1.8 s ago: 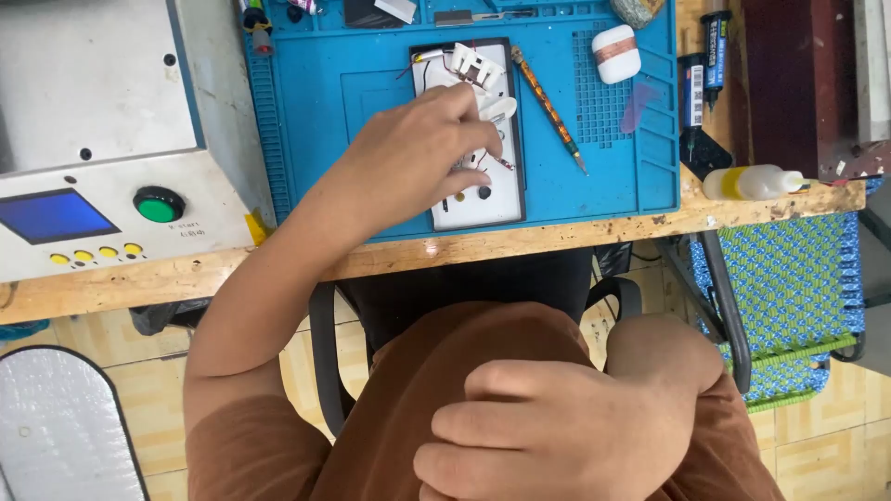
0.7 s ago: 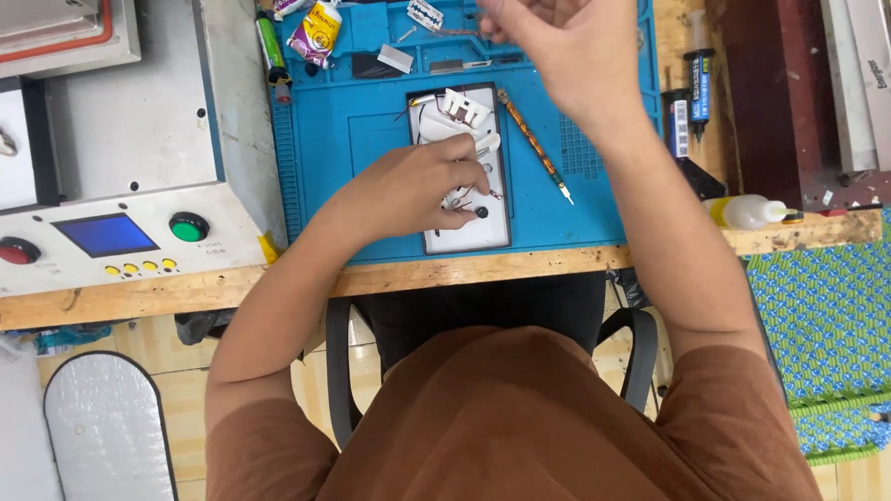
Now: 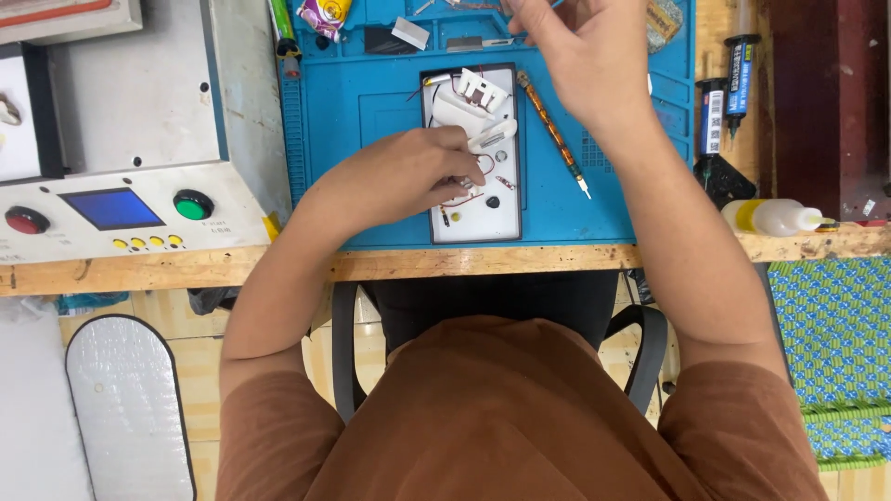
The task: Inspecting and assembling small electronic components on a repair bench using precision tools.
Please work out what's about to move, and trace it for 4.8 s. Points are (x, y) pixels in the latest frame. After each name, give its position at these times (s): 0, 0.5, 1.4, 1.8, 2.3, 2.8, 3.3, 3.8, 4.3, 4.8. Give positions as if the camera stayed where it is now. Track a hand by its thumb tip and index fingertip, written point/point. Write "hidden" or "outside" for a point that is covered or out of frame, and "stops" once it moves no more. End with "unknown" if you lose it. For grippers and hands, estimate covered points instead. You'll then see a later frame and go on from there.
white earbud shell: (464, 184) (462, 160) (456, 91) (469, 114) (467, 127) (470, 130) (470, 136) (473, 142) (473, 120) (474, 101)
tiny black earbud insert: hidden hidden (532, 65) (501, 118) (499, 126) (498, 126) (497, 123) (494, 127) hidden hidden
left hand: (462, 193)/(477, 189) (469, 204)/(472, 193) (450, 95)/(469, 67) (448, 121)/(479, 100) (447, 131)/(484, 111) (454, 136)/(481, 112) (462, 154)/(469, 120) (466, 164)/(468, 127) (465, 135)/(472, 110) (463, 122)/(479, 95)
right hand: outside outside (532, 61)/(532, 41) (501, 113)/(503, 101) (499, 118)/(501, 109) (504, 115)/(503, 109) (500, 120)/(502, 105) (495, 124)/(497, 110) (490, 105)/(488, 96) (485, 85)/(492, 80)

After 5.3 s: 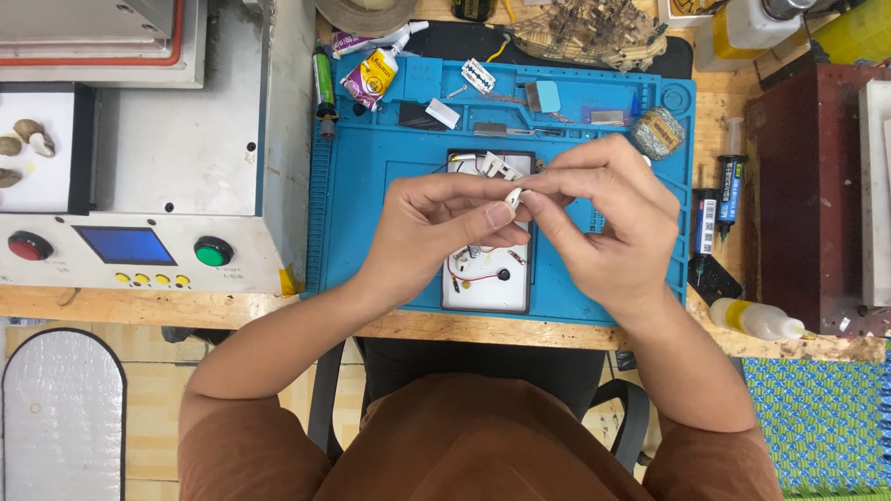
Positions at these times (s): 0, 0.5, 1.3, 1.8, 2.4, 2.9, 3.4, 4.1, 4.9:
white earbud shell: (512, 199) (509, 207) (509, 220) (510, 218) (506, 213) (511, 217) (507, 219) hidden hidden
tiny black earbud insert: hidden (531, 206) (523, 218) (522, 218) (529, 211) (528, 212) (517, 214) (527, 232) (526, 232)
left hand: (506, 214)/(520, 189) (505, 232)/(504, 191) (508, 241)/(504, 201) (511, 239)/(502, 206) (498, 234)/(499, 196) (504, 235)/(503, 200) (505, 227)/(505, 202) (518, 237)/(520, 216) (522, 241)/(518, 220)
right hand: (524, 187)/(529, 180) (532, 201)/(536, 192) (527, 216)/(537, 207) (525, 214)/(537, 205) (530, 204)/(541, 196) (530, 208)/(539, 198) (526, 213)/(531, 217) (531, 234)/(539, 237) (534, 231)/(545, 245)

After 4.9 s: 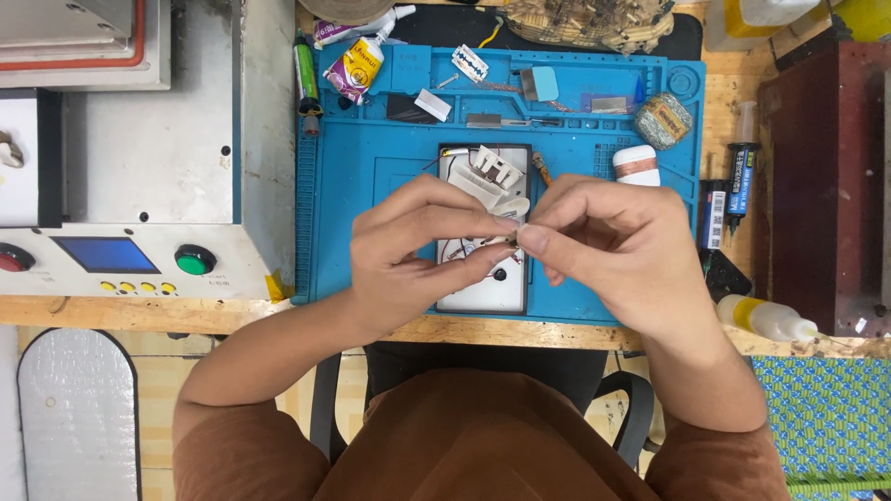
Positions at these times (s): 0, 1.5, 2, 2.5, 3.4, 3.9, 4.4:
white earbud shell: hidden hidden (476, 261) (482, 263) (491, 267) (503, 242) (499, 226)
tiny black earbud insert: (512, 239) (513, 236) (517, 239) (512, 251) (498, 254) hidden hidden
left hand: (509, 249)/(503, 229) (503, 248)/(498, 230) (489, 299)/(467, 244) (508, 314)/(475, 267) (511, 299)/(478, 257) (506, 264)/(492, 228) (500, 246)/(489, 216)
right hand: (522, 238)/(533, 252) (520, 235)/(535, 202) (522, 234)/(541, 201) (519, 250)/(539, 209) (504, 260)/(532, 223) (515, 234)/(544, 204) (509, 217)/(531, 197)

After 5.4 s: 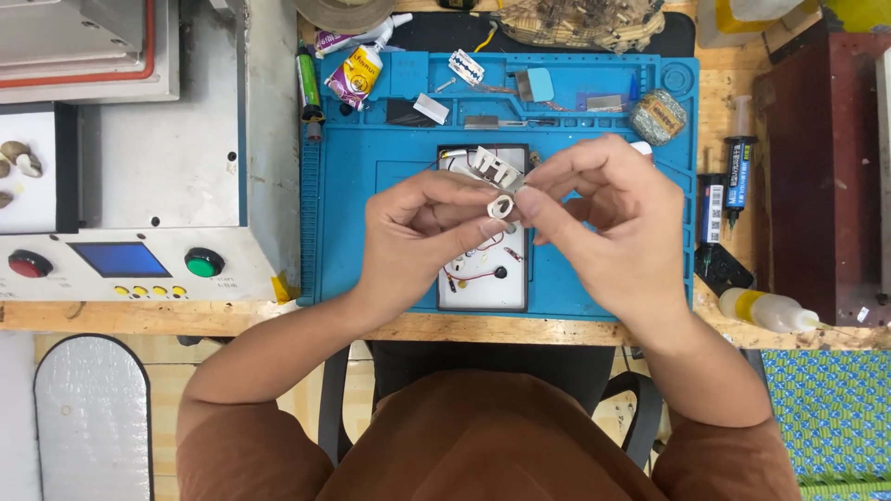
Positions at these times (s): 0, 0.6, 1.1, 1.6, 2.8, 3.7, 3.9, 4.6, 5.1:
white earbud shell: (500, 207) (495, 214) (493, 214) (499, 222) (505, 241) (505, 243) (506, 243) (506, 243) (505, 235)
tiny black earbud insert: (503, 206) (496, 212) (498, 217) (500, 222) (504, 243) (504, 245) (505, 244) hidden hidden
left hand: (495, 230)/(489, 200) (492, 240)/(485, 204) (491, 239)/(482, 205) (490, 241)/(492, 208) (487, 243)/(522, 225) (487, 246)/(518, 233) (489, 246)/(517, 233) (491, 248)/(515, 230) (489, 240)/(512, 222)
right hand: (519, 194)/(537, 185) (531, 214)/(507, 218) (525, 228)/(499, 213) (557, 203)/(538, 201) (526, 247)/(511, 242) (524, 249)/(503, 251) (524, 244)/(501, 251) (535, 253)/(505, 256) (515, 253)/(504, 241)

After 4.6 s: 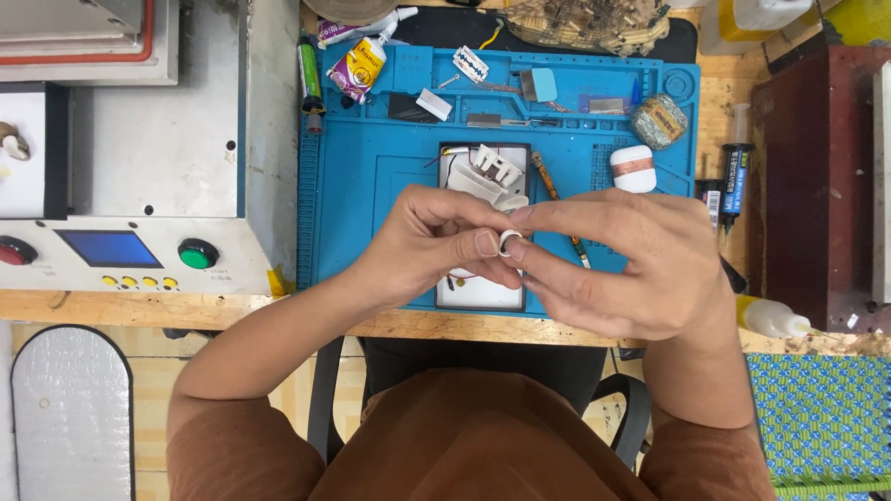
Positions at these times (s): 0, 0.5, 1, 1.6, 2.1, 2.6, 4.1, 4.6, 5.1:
white earbud shell: (510, 242) (508, 234) (505, 222) (506, 237) (508, 235) (507, 214) (526, 299) (495, 215) (503, 206)
tiny black earbud insert: hidden hidden hidden hidden (508, 237) (507, 214) hidden hidden (510, 221)
left hand: (494, 247)/(518, 229) (493, 239)/(515, 222) (498, 229)/(507, 213) (499, 254)/(498, 220) (495, 251)/(500, 223) (493, 227)/(501, 198) (516, 304)/(547, 285) (491, 227)/(517, 193) (499, 218)/(509, 180)
right hand: (539, 252)/(509, 255) (519, 252)/(508, 240) (519, 211)/(520, 212) (520, 247)/(514, 234) (536, 241)/(533, 231) (519, 232)/(524, 207) (545, 290)/(543, 290) (539, 191)/(540, 194) (519, 212)/(522, 220)

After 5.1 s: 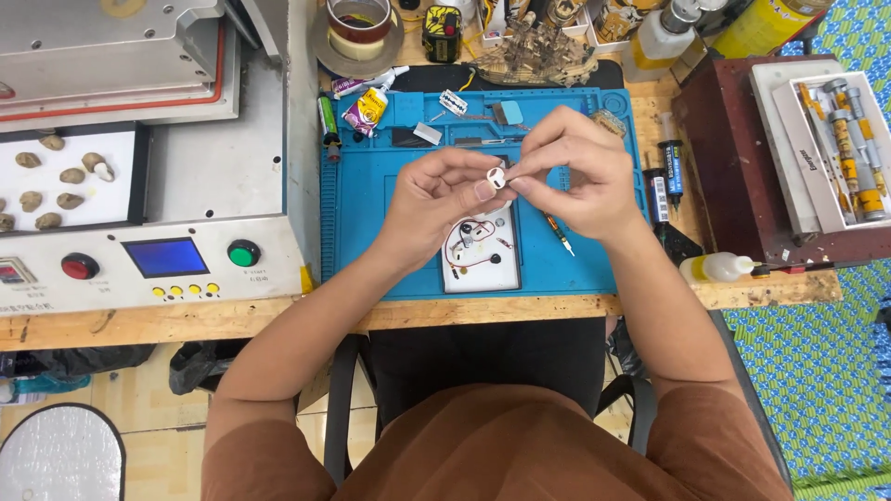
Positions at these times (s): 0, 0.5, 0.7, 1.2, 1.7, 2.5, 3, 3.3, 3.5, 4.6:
white earbud shell: (496, 178) (497, 181) (495, 180) (495, 185) (498, 187) (482, 163) (505, 165) (504, 179) (507, 189) (504, 193)
tiny black earbud insert: (503, 178) hidden hidden hidden hidden (482, 165) (506, 166) (503, 180) (506, 190) (503, 193)
metal tweezers: hidden hidden hidden hidden hidden hidden (834, 175) hidden hidden (624, 188)
left hand: (494, 186)/(498, 160) (494, 189)/(497, 164) (493, 187)/(496, 163) (492, 194)/(493, 167) (495, 196)/(500, 171) (475, 172)/(480, 153) (498, 168)/(505, 150) (497, 185)/(508, 168) (496, 194)/(509, 173) (492, 205)/(509, 180)
right hand: (509, 172)/(512, 175) (505, 181)/(502, 188) (505, 181)/(499, 184) (507, 183)/(495, 188) (508, 185)/(504, 189) (866, 138)/(861, 130) (834, 173)/(835, 172) outside unknown

